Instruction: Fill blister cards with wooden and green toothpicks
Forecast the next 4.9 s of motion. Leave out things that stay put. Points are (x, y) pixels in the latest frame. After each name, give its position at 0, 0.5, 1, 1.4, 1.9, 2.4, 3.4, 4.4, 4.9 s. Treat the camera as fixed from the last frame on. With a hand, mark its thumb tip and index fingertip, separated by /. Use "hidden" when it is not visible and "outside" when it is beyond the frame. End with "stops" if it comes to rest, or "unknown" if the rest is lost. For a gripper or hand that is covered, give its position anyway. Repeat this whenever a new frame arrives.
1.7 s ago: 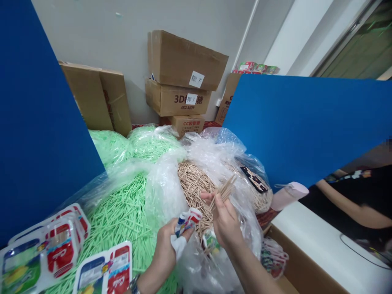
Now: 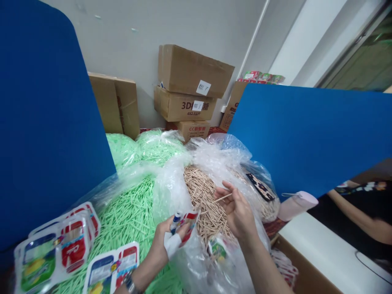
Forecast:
green and red blister card: (184, 224) (166, 235) (148, 248) (130, 262) (136, 241) (138, 242) (134, 235) (145, 232) (144, 243)
bunch of wooden toothpicks: (190, 220) (172, 229) (158, 245) hidden hidden hidden hidden hidden hidden
bunch of green toothpicks: hidden hidden hidden hidden hidden (157, 280) (175, 224) (151, 230) (137, 248)
left hand: (188, 225)/(187, 228) (161, 223)/(160, 235) (144, 239)/(145, 237) (132, 262)/(123, 277) (127, 258)/(113, 274) (128, 260)/(115, 278) (130, 252)/(120, 266) (139, 253)/(140, 259) (140, 253)/(139, 258)
right hand: (233, 191)/(221, 186) (203, 200)/(198, 196) (152, 234)/(151, 231) (126, 253)/(136, 252) (163, 285)/(162, 287) (161, 282)/(163, 285) (172, 234)/(168, 244) (144, 239)/(143, 223) (155, 231)/(155, 207)

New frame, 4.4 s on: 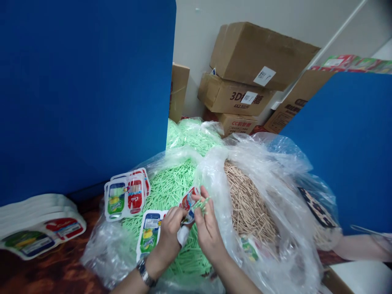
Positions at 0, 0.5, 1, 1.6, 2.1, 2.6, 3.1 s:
green and red blister card: (189, 204) (189, 213) (176, 224) (128, 203) (127, 199) stops
green and red blister card: (153, 234) (153, 234) (153, 234) (159, 239) (164, 227) (189, 233) (197, 230)
bunch of wooden toothpicks: hidden hidden (187, 215) (139, 193) (137, 192) (137, 192) hidden
bunch of green toothpicks: (202, 204) (187, 214) (167, 218) (119, 197) (119, 194) (119, 194) hidden
left hand: (188, 218)/(190, 223) (191, 219)/(189, 222) (176, 221)/(175, 213) (124, 195)/(125, 196) (148, 219)/(140, 199) (188, 233)/(183, 227) (200, 240)/(192, 244)
right hand: (198, 209)/(195, 196) (207, 207)/(208, 187) unknown

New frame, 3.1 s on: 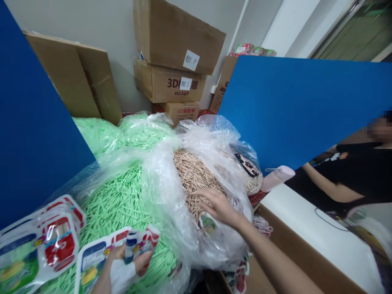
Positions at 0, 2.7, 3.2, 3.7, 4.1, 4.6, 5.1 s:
green and red blister card: (141, 247) (155, 247) (158, 248) (169, 238) (178, 229) (172, 230) (172, 235)
bunch of wooden toothpicks: hidden (219, 214) (212, 209) (213, 206) (217, 187) (201, 214) (206, 214)
left hand: (151, 251)/(143, 261) (161, 248)/(159, 258) (163, 251)/(157, 262) unknown
right hand: (201, 207)/(194, 200) (226, 225)/(222, 227) (217, 213)/(213, 215) (209, 196)/(206, 198) (207, 191)/(205, 190) (189, 215)/(186, 212) (194, 216)/(192, 213)

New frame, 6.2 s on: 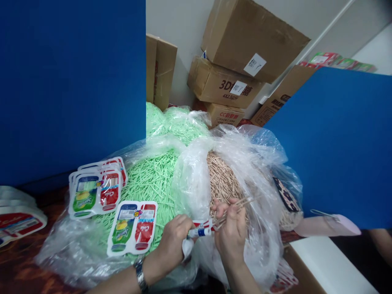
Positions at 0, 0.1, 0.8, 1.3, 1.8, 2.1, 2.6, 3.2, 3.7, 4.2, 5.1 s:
green and red blister card: (202, 229) (202, 230) (197, 227) (197, 221) (186, 223) (185, 225) (186, 226) (183, 232) (177, 229) (167, 221) (150, 202)
bunch of wooden toothpicks: (233, 210) (233, 210) (217, 216) (202, 219) (191, 219) (191, 219) (192, 224) (190, 230) (183, 228) hidden hidden
left hand: (192, 233)/(193, 240) (192, 233)/(193, 239) (199, 227)/(196, 235) (203, 228)/(201, 229) (190, 225)/(186, 229) (188, 224)/(184, 231) (189, 231)/(185, 234) (187, 230)/(186, 235) (178, 218)/(178, 228) (168, 221)/(163, 213) (144, 216)/(130, 224)
right hand: (234, 207)/(230, 203) (234, 207)/(230, 204) (217, 216)/(212, 206) (225, 214)/(220, 196) (243, 234)/(240, 232) (238, 231)/(235, 230) (229, 212)/(228, 197) (206, 207)/(206, 195) (191, 224)/(186, 224) (169, 212)/(177, 212) (154, 261)/(159, 254)

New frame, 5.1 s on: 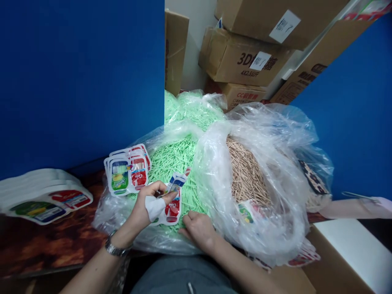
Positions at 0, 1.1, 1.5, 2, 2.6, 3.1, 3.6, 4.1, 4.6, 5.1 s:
green and red blister card: (178, 181) (177, 182) (179, 185) (179, 187) (179, 184) (189, 187) (199, 188) (212, 178) (232, 171) (222, 171)
bunch of green toothpicks: hidden hidden hidden (189, 217) (200, 211) (239, 170) (228, 169) (237, 173) (252, 167) (223, 171)
left hand: (174, 193)/(164, 199) (175, 194)/(166, 200) (176, 197)/(167, 202) (177, 198)/(167, 203) (176, 195)/(167, 201) (186, 198)/(179, 204) (195, 198)/(192, 205) (204, 188)/(208, 192) (227, 180)/(225, 184) (222, 179)/(218, 185)

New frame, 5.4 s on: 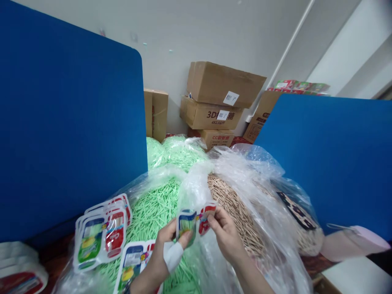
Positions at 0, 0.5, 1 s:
green and red blister card: (196, 222) (174, 232) (127, 259)
bunch of green toothpicks: (186, 224) (161, 231) (113, 256)
left hand: (191, 231)/(192, 231) (170, 231)/(170, 225) (123, 252)/(125, 244)
right hand: (208, 215)/(203, 210) (186, 229)/(184, 226) (147, 248)/(144, 245)

